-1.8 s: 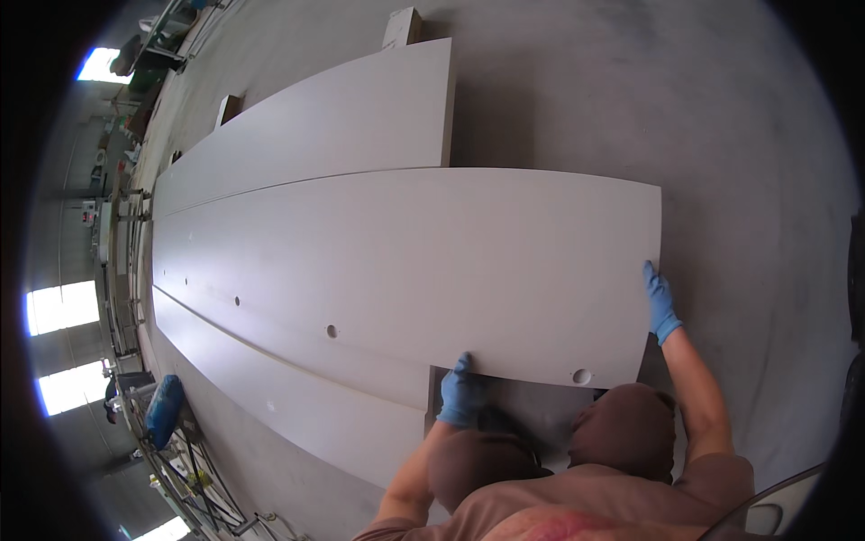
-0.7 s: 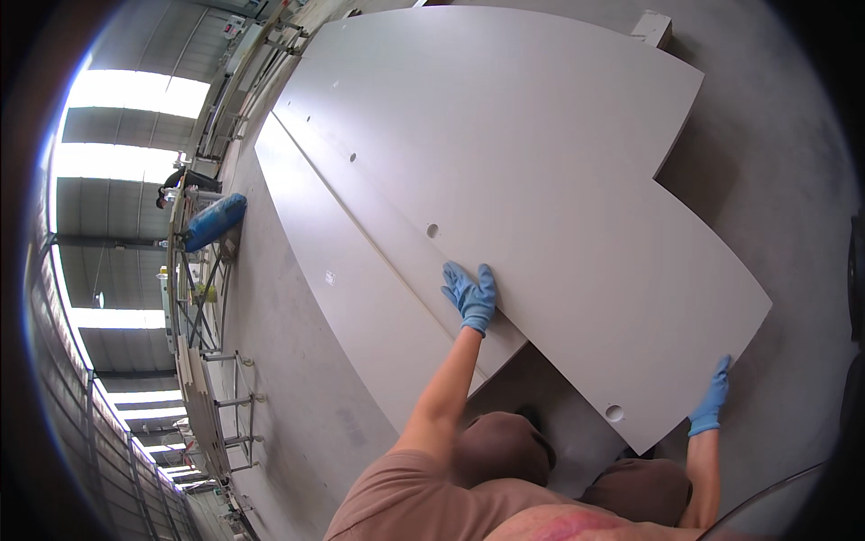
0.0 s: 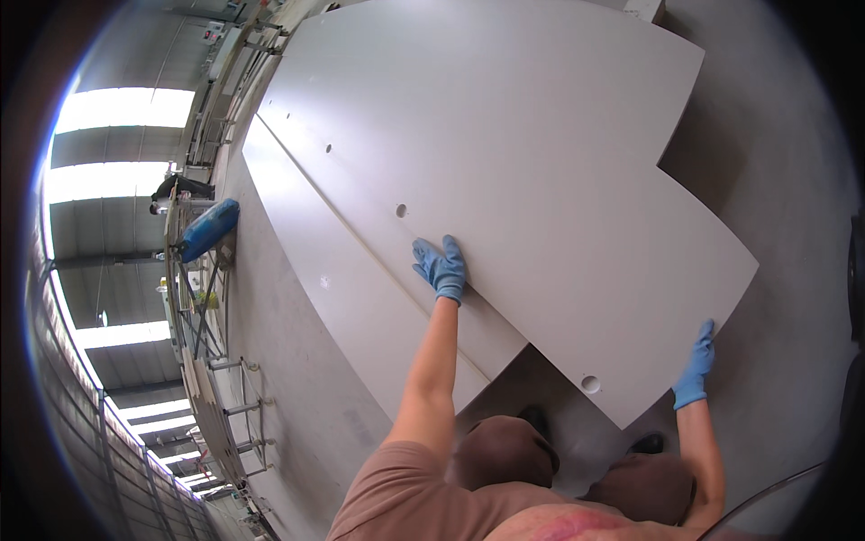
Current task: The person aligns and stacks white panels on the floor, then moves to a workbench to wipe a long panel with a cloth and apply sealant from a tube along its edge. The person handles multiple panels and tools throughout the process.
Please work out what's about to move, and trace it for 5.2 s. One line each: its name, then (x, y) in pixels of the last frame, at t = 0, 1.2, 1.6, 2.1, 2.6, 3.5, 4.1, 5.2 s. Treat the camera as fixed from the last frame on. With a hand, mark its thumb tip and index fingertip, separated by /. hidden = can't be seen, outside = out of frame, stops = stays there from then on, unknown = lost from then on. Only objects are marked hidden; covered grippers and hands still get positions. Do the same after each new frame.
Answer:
long white panel with round hinge holes: (480, 179) (543, 206) (549, 209) (556, 210) (557, 211) (564, 212) stops
left hand: (449, 236)/(417, 240) (434, 224)/(410, 231) (433, 223)/(410, 230) (439, 229)/(427, 228) (448, 235)/(425, 237) (457, 239)/(430, 242) stops
right hand: (708, 321)/(686, 313) (689, 306)/(683, 308) stops

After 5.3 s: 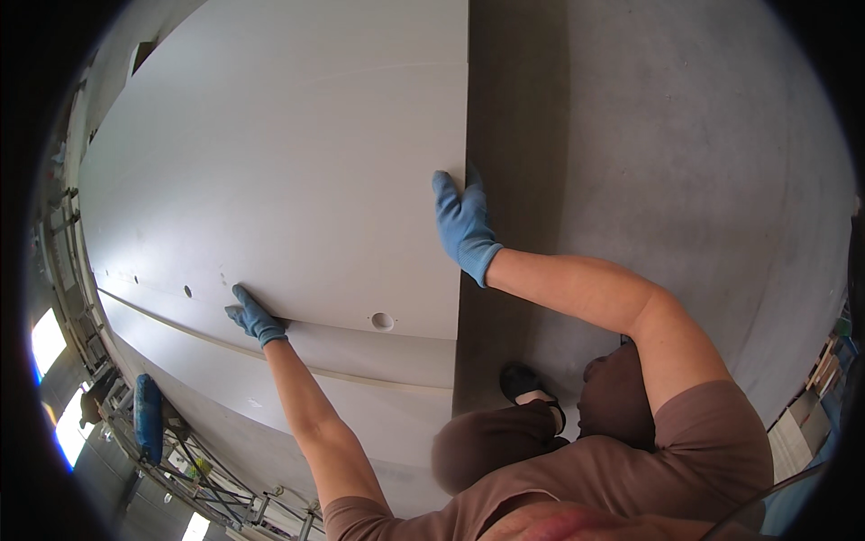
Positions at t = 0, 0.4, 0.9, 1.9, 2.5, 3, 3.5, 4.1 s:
long white panel with round hinge holes: (270, 189) (271, 190) (271, 198) (265, 192) (265, 194) (265, 204) stops
left hand: (236, 283)/(228, 302) (236, 284)/(230, 297) (235, 281)/(231, 302) (391, 310)/(331, 311) (420, 317)/(343, 325) unknown
right hand: (436, 175)/(453, 161) (435, 176)/(453, 161) (464, 162)/(439, 159) (448, 301)/(427, 287) (444, 301)/(426, 298) stops

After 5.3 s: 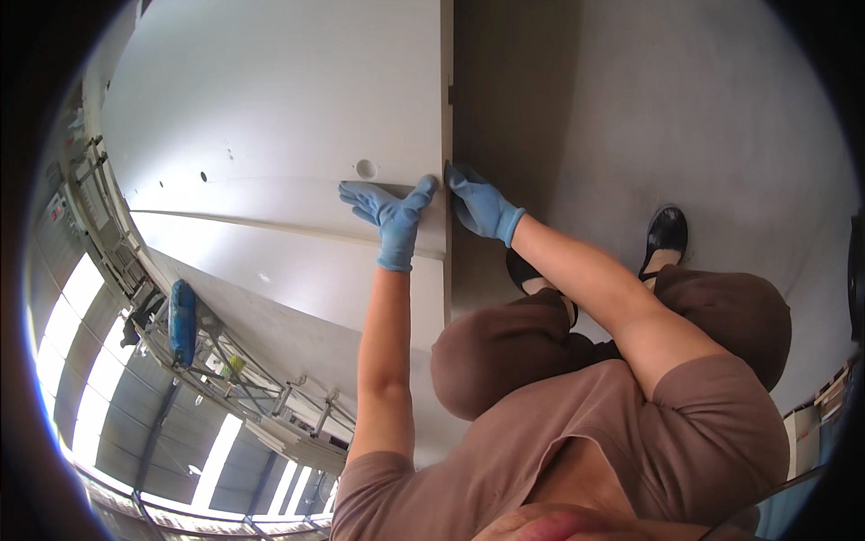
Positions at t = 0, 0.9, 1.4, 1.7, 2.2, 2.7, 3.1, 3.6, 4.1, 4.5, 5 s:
long white panel with round hinge holes: (273, 84) (259, 64) (260, 66) (231, 93) (173, 109) stops
right hand: (447, 172)/(433, 166) (444, 68)/(435, 74) (459, 69)/(449, 83) (505, 60)/(503, 75) (759, 264)/(756, 282) (770, 440)/(764, 397) outside/(696, 511) (384, 519)/(396, 510) (303, 471)/(303, 467) (287, 466)/(288, 457) (256, 431)/(265, 431)

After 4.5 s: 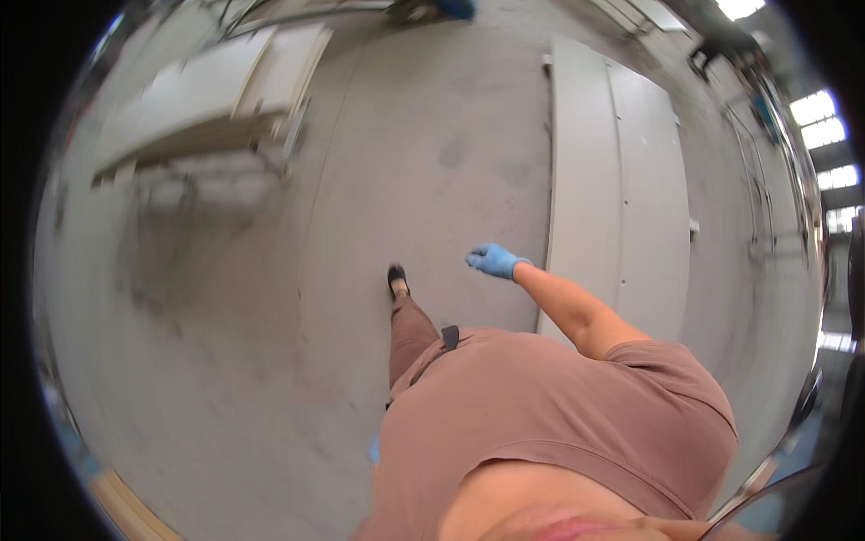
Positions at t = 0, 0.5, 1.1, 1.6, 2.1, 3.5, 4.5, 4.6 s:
long white panel with round hinge holes: (641, 200) (641, 200) (641, 200) (641, 200) (641, 200) (641, 200) (629, 87) (629, 87)
left hand: (378, 423)/(380, 432) (335, 138)/(332, 145) (394, 35)/(389, 37) outside outside (631, 71)/(626, 75) stops
right hand: (471, 260)/(474, 261) (525, 240)/(524, 257) (533, 46)/(532, 55) (539, 41)/(535, 50) outside/(571, 0) (606, 64)/(600, 64) stops

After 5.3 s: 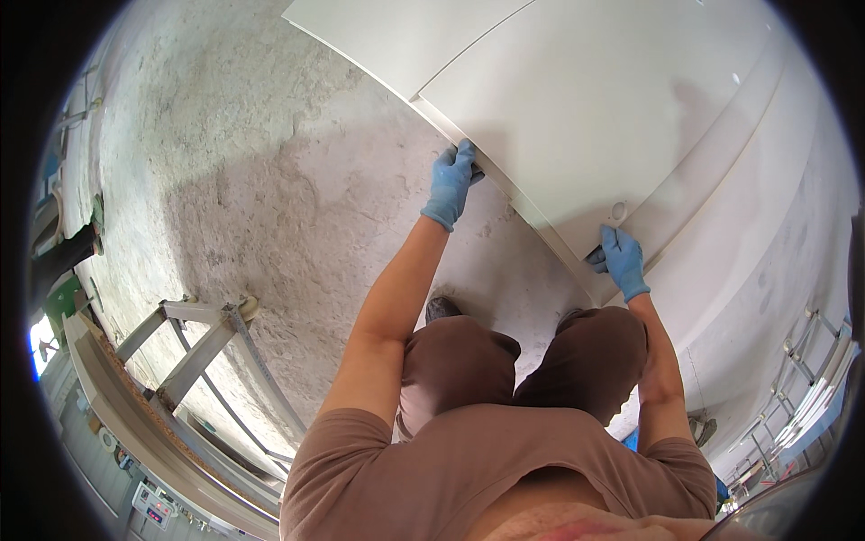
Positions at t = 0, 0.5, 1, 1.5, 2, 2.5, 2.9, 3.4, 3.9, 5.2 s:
long white panel with round hinge holes: (603, 101) (601, 102) (601, 102) (601, 101) (605, 102) (603, 101) (603, 97) (617, 107) (641, 66) (642, 53)
left hand: (469, 139)/(474, 147) (468, 139)/(476, 150) (468, 140)/(474, 149) (466, 140)/(477, 151) (468, 141)/(475, 149) (470, 140)/(477, 148) (471, 139)/(478, 150) (474, 141)/(484, 148) (485, 137)/(497, 149) (459, 147)/(464, 156)
right hand: (604, 226)/(597, 239) (603, 228)/(598, 242) (602, 227)/(598, 243) (603, 228)/(599, 243) (603, 228)/(599, 242) (605, 225)/(599, 239) (605, 226)/(598, 239) (610, 225)/(605, 242) (618, 217)/(610, 239) (588, 251)/(593, 248)

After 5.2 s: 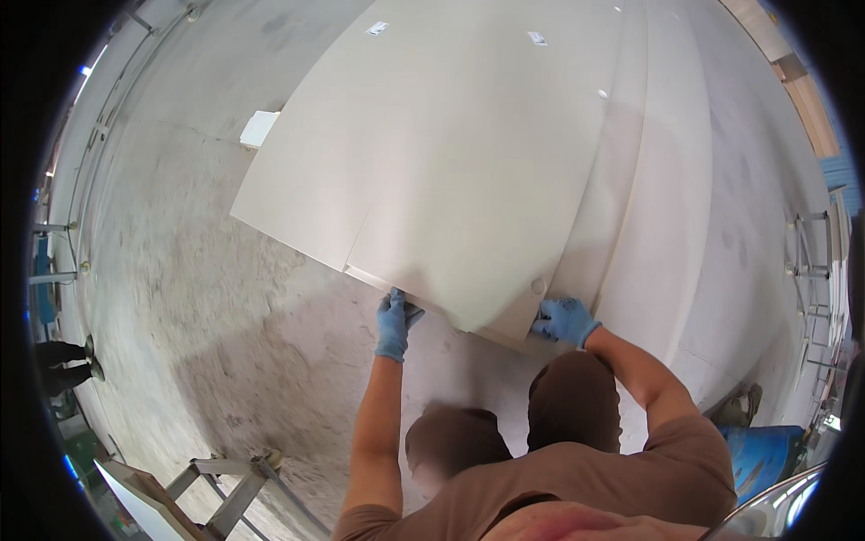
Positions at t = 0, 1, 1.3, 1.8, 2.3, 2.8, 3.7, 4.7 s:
long white panel with round hinge holes: (507, 135) (495, 173) (497, 175) (498, 173) (496, 168) (524, 133) stops
left hand: (397, 287)/(405, 292) (316, 241)/(327, 244) (315, 242)/(328, 245) (315, 240)/(328, 245) (312, 241)/(327, 247) (365, 336)/(361, 344) unknown
right hand: (534, 326)/(540, 320) (539, 323)/(548, 321) (541, 326)/(553, 320) (543, 325)/(556, 318) (537, 326)/(546, 321) (543, 370)/(548, 365) unknown

